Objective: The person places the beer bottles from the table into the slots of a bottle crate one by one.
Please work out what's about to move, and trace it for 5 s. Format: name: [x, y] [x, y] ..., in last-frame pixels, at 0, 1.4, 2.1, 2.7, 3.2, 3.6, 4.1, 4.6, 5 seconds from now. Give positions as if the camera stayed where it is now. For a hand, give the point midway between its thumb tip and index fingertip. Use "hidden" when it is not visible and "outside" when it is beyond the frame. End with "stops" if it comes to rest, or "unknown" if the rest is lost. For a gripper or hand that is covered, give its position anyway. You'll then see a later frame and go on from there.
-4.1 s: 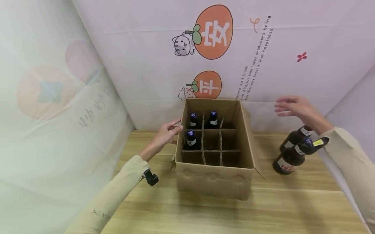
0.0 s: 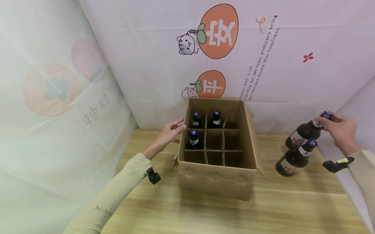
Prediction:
brown beer bottle with blue cap: [306, 133] [281, 105] [263, 101] [246, 105] [224, 120] [220, 125] [217, 130] [216, 134] [216, 139]
right hand: [323, 117] [300, 82] [279, 75] [257, 79] [229, 96] [222, 103] [220, 111] [219, 124] [219, 133]

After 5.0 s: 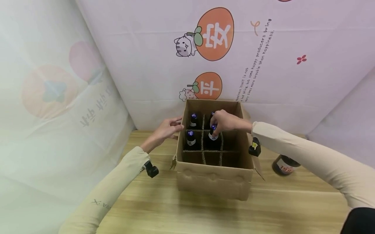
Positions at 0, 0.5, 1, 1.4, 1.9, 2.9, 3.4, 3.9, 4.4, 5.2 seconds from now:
brown beer bottle with blue cap: [287, 164] [287, 164] [287, 164] [287, 164] [287, 164] [287, 164] [287, 164] [287, 164] [280, 153] [277, 147]
right hand: [216, 133] [214, 137] [214, 138] [214, 134] [221, 127] [252, 114] [277, 120] unknown

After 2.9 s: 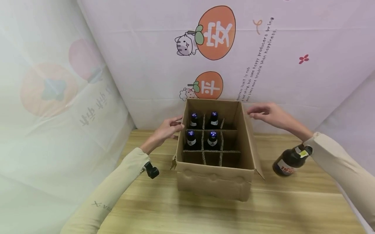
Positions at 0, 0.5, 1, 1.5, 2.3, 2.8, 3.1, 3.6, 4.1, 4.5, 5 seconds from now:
brown beer bottle with blue cap: [290, 161] [290, 161] [290, 161] [283, 152] [278, 147] [275, 146] [274, 146] [271, 144] [276, 130] [279, 117] [268, 109]
right hand: [253, 114] [279, 120] unknown

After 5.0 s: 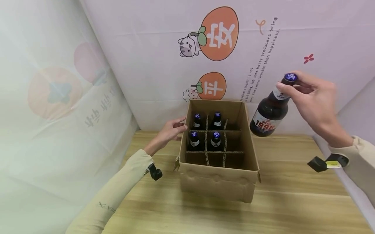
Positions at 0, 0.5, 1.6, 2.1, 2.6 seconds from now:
brown beer bottle with blue cap: [272, 109] [256, 108] [195, 146] [197, 157] [198, 161]
right hand: [285, 82] [266, 78] [193, 129] [195, 154] [200, 164]

